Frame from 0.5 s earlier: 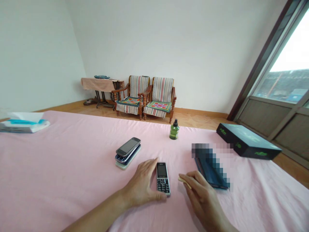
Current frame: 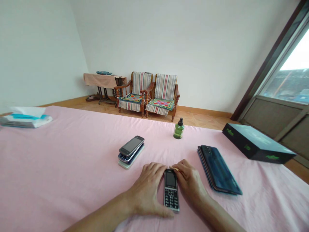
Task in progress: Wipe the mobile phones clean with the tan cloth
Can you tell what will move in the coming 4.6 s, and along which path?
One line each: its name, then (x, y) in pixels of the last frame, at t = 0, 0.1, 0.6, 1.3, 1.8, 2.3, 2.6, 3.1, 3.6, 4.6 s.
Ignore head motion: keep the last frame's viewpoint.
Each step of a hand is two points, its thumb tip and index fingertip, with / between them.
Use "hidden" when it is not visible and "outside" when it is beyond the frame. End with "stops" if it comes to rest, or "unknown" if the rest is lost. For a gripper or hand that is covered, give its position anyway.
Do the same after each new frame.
small tan cloth: (175, 169) (174, 171) (177, 187) (178, 193) (177, 175) (172, 175) (170, 174) (169, 177) (169, 194) (181, 186)
left hand: (174, 220)/(171, 171) (175, 218)/(171, 171) (175, 216)/(172, 171) (175, 220)/(171, 172) (178, 224)/(169, 175) (177, 222)/(168, 175) (177, 222)/(169, 175) (178, 223)/(169, 176) (176, 222)/(169, 175) (177, 227)/(170, 171)
right hand: (175, 168)/(170, 174) (177, 172)/(169, 174) (181, 191)/(171, 190) (180, 194)/(175, 202) (178, 176)/(172, 180) (174, 177)/(168, 179) (172, 176)/(166, 177) (172, 177)/(163, 178) (172, 195)/(165, 202) (184, 190)/(178, 193)

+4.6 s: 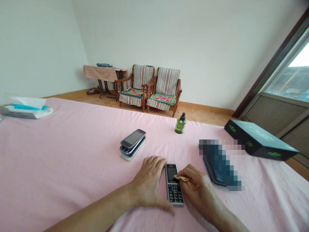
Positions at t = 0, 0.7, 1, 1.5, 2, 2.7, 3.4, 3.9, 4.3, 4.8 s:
small tan cloth: (182, 179) (180, 185) (172, 186) (176, 186) (174, 188) (176, 189) (170, 190) (188, 181) (183, 186) (180, 185)
left hand: (177, 216)/(171, 164) (175, 213)/(172, 168) (175, 212)/(172, 169) (175, 211)/(171, 169) (175, 212)/(172, 168) (176, 211)/(172, 167) (175, 210)/(173, 167) (176, 209)/(171, 164) stops
right hand: (185, 182)/(179, 185) (184, 188)/(178, 192) (177, 187)/(170, 190) (180, 187)/(171, 192) (180, 189)/(172, 194) (179, 189)/(172, 193) (176, 192)/(167, 197) (191, 183)/(181, 187) (186, 186)/(178, 193) (187, 184)/(176, 189)

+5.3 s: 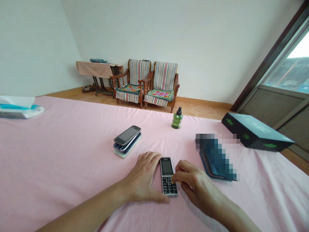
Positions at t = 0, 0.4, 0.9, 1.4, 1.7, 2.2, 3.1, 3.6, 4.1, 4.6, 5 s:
small tan cloth: (174, 181) (177, 187) (175, 182) (177, 181) (171, 179) (169, 180) (166, 184) (166, 184) (169, 185) (168, 187) (169, 181)
right hand: (181, 179)/(172, 186) (183, 185)/(174, 193) (181, 183)/(173, 191) (182, 183)/(176, 190) (177, 180)/(166, 183) (173, 178)/(167, 185) (171, 184)/(164, 190) (171, 186)/(164, 191) (173, 186)/(167, 193) (172, 188)/(165, 193) (173, 184)/(165, 188)

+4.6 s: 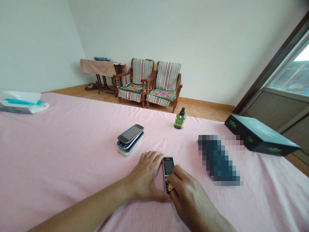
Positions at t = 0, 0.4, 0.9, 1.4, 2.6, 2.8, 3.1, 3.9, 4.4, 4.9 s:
small tan cloth: (170, 186) (172, 181) (170, 187) (184, 183) (169, 188) (169, 188) (177, 188) (178, 183) stops
right hand: (175, 188)/(168, 193) (175, 184)/(167, 188) (176, 187)/(165, 194) (188, 185)/(179, 191) (174, 188)/(168, 195) (174, 189)/(168, 195) (182, 189)/(173, 196) (182, 184)/(175, 191) (183, 187)/(176, 195) (180, 185)/(173, 191)

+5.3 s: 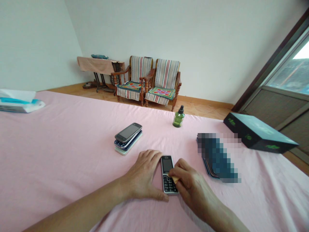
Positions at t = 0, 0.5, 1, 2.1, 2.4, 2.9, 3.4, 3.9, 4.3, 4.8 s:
small tan cloth: (175, 179) (175, 185) (174, 181) (172, 181) (172, 183) (170, 182) (172, 187) (173, 188) (178, 182) (174, 183)
right hand: (178, 179)/(170, 184) (179, 185)/(173, 193) (177, 180)/(167, 184) (175, 180)/(167, 186) (176, 183)/(168, 189) (174, 182)/(166, 188) (175, 187)/(169, 194) (176, 189)/(167, 195) (179, 184)/(170, 185) (176, 184)/(168, 186)

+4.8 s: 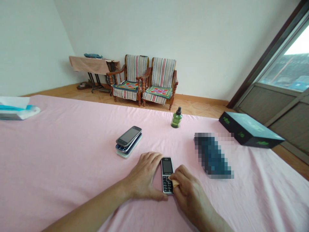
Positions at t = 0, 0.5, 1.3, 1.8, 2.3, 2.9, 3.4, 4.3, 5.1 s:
small tan cloth: (174, 182) (174, 184) (175, 186) (175, 186) (180, 179) (177, 175) (179, 197) (175, 158) (172, 187)
right hand: (177, 183)/(169, 186) (176, 183)/(167, 186) (177, 185)/(169, 190) (177, 187)/(169, 190) (181, 180)/(173, 181) (177, 173)/(173, 180) (182, 196)/(175, 203) (176, 159)/(168, 159) (177, 189)/(166, 190)

